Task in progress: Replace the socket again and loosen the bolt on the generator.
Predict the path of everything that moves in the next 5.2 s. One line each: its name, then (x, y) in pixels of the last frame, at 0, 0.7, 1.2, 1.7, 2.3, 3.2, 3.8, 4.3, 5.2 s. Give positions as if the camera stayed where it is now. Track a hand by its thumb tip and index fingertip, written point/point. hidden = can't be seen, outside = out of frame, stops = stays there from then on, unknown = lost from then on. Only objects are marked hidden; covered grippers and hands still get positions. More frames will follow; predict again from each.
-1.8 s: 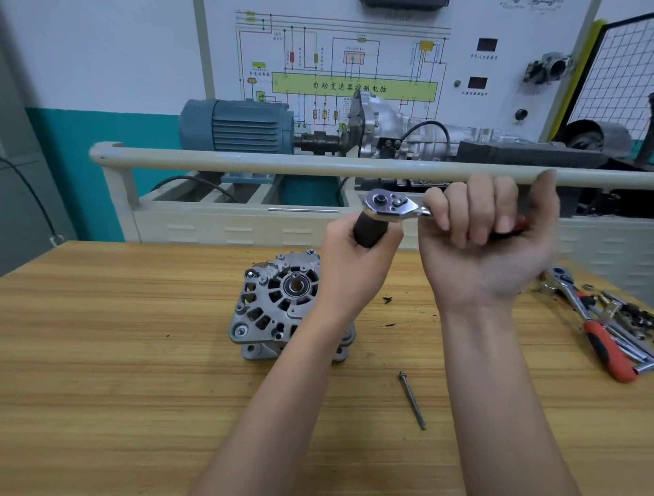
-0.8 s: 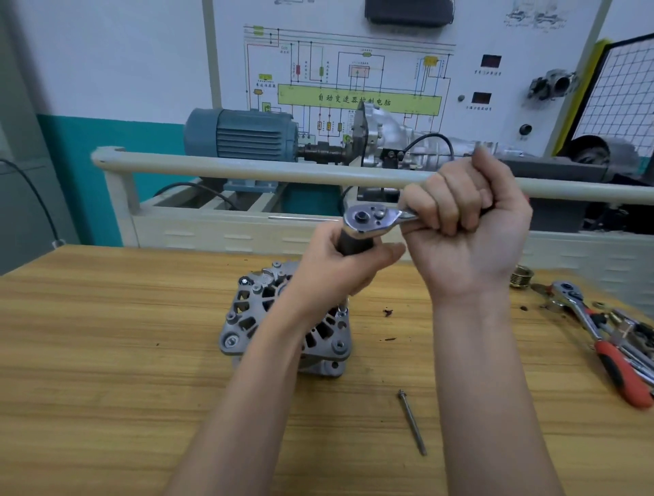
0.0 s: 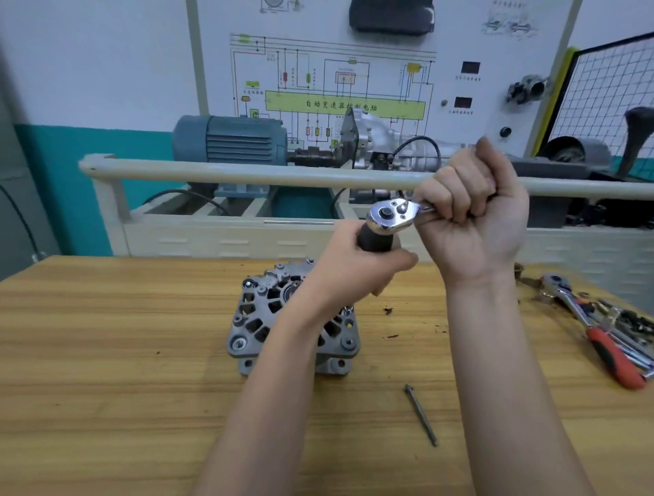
red-handled ratchet wrench with black socket extension: (411, 211) (391, 202) (398, 206) (414, 207) (417, 210) (418, 211) (418, 217) (410, 226) (413, 223)
left hand: (410, 255)/(381, 271) (409, 247)/(380, 269) (390, 233)/(370, 259) (391, 233)/(381, 255) (414, 241)/(383, 267) (395, 237)/(380, 257) (414, 254)/(383, 270) (419, 275)/(381, 291) (417, 260)/(384, 268)
right hand: (463, 151)/(486, 192) (440, 130)/(474, 170) (486, 156)/(499, 217) (500, 166)/(519, 216) (489, 157)/(512, 207) (513, 173)/(524, 229) (491, 160)/(515, 213) (471, 151)/(496, 204) (483, 156)/(508, 210)

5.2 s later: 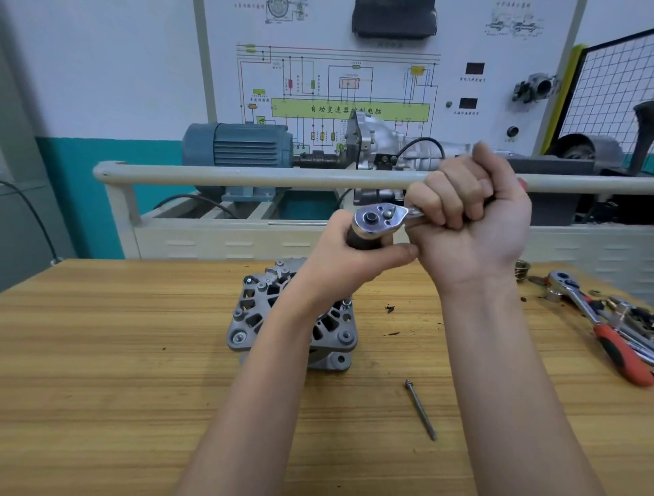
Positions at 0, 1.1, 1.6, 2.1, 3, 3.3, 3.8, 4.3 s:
red-handled ratchet wrench with black socket extension: (401, 215) (395, 211) (389, 203) (412, 217) (396, 210) (402, 224) (392, 208) (381, 205)
left hand: (407, 252)/(373, 258) (399, 246)/(369, 259) (380, 222)/(365, 237) (411, 251)/(378, 262) (390, 224)/(373, 236) (412, 269)/(374, 276) (396, 248)/(372, 258) (376, 228)/(363, 238)
right hand: (467, 146)/(491, 197) (471, 151)/(490, 202) (481, 157)/(487, 214) (478, 154)/(502, 205) (496, 153)/(498, 209) (460, 146)/(488, 195) (472, 147)/(488, 201) (470, 154)/(476, 212)

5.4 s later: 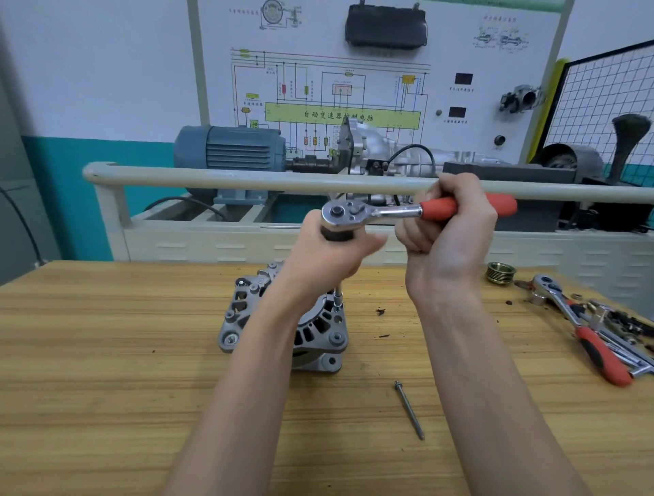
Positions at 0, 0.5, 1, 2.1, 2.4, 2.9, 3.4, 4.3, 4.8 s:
red-handled ratchet wrench with black socket extension: (386, 212) (384, 218) (372, 205) (379, 205) (379, 209) (388, 213) (391, 209) (380, 207) (381, 207)
left hand: (382, 234)/(354, 250) (384, 268)/(352, 275) (364, 226)/(345, 243) (359, 225)/(345, 238) (373, 251)/(351, 263) (365, 229)/(354, 241) (377, 233)/(356, 250) (364, 228)/(351, 244) (364, 221)/(353, 239)
right hand: (430, 179)/(437, 208) (413, 178)/(444, 210) (414, 185)/(436, 215) (424, 187)/(441, 216) (416, 180)/(444, 216) (435, 196)/(445, 220) (429, 187)/(445, 213) (425, 188)/(441, 218) (424, 190)/(443, 219)

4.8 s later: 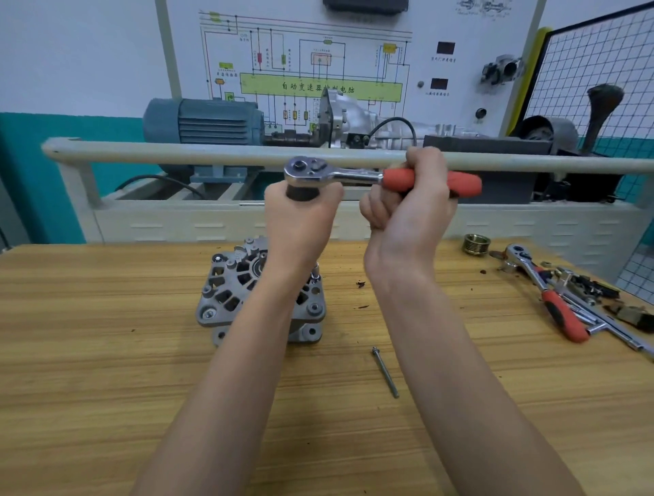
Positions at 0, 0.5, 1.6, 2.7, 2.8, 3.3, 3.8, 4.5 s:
red-handled ratchet wrench with black socket extension: (350, 176) (361, 184) (353, 176) (353, 177) (344, 179) (362, 176) (371, 189) (348, 183)
left hand: (336, 191)/(324, 209) (364, 231)/(326, 243) (336, 200)/(323, 215) (336, 194)/(321, 208) (328, 194)/(314, 210) (354, 201)/(330, 220) (367, 239)/(339, 251) (358, 227)/(326, 242)
right hand: (393, 157)/(410, 186) (385, 146)/(420, 188) (398, 153)/(417, 181) (395, 155)/(414, 187) (390, 159)/(404, 189) (396, 151)/(421, 182) (389, 150)/(430, 171) (381, 148)/(420, 182)

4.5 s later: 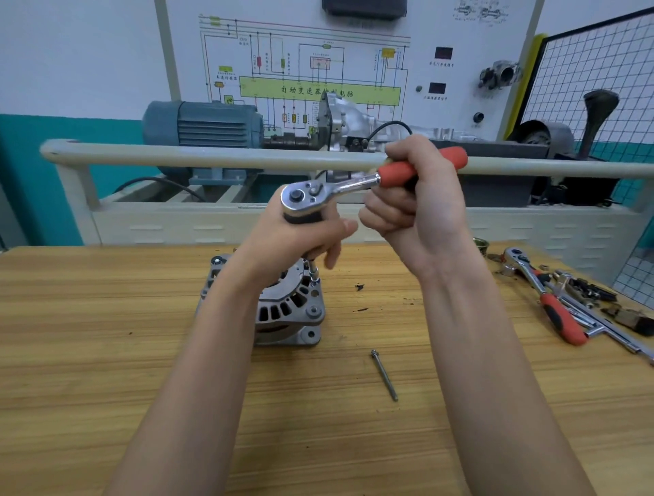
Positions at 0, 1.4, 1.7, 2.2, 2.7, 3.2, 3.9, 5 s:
red-handled ratchet wrench with black socket extension: (348, 185) (358, 184) (343, 183) (368, 180) (373, 186) (364, 177) (362, 182) (352, 184)
left hand: (358, 229)/(327, 244) (357, 227)/(324, 242) (327, 196)/(311, 209) (356, 202)/(332, 219) (365, 226)/(334, 243) (354, 212)/(331, 228) (360, 224)/(333, 240) (335, 200)/(320, 211)
right hand: (381, 151)/(420, 185) (385, 147)/(424, 184) (386, 164)/(404, 194) (401, 154)/(425, 186) (394, 153)/(430, 191) (395, 150)/(426, 186) (389, 151)/(424, 190) (395, 161)/(408, 184)

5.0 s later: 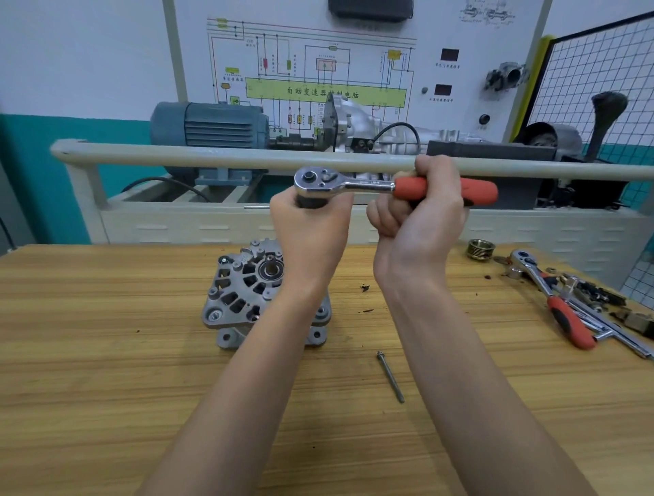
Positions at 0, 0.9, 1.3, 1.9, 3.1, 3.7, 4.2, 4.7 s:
red-handled ratchet wrench with black socket extension: (362, 185) (382, 187) (367, 182) (360, 183) (385, 185) (376, 187) (379, 186) (361, 180)
left hand: (343, 200)/(329, 211) (374, 232)/(347, 246) (346, 197)/(332, 212) (342, 194)/(325, 210) (368, 210)/(343, 231) (380, 216)/(340, 238) (373, 230)/(349, 249) (343, 197)/(331, 216)
right hand: (405, 162)/(418, 185) (405, 154)/(446, 190) (411, 158)/(431, 190) (404, 161)/(418, 186) (411, 160)/(441, 192) (401, 157)/(435, 188) (404, 156)/(440, 187) (403, 160)/(423, 189)

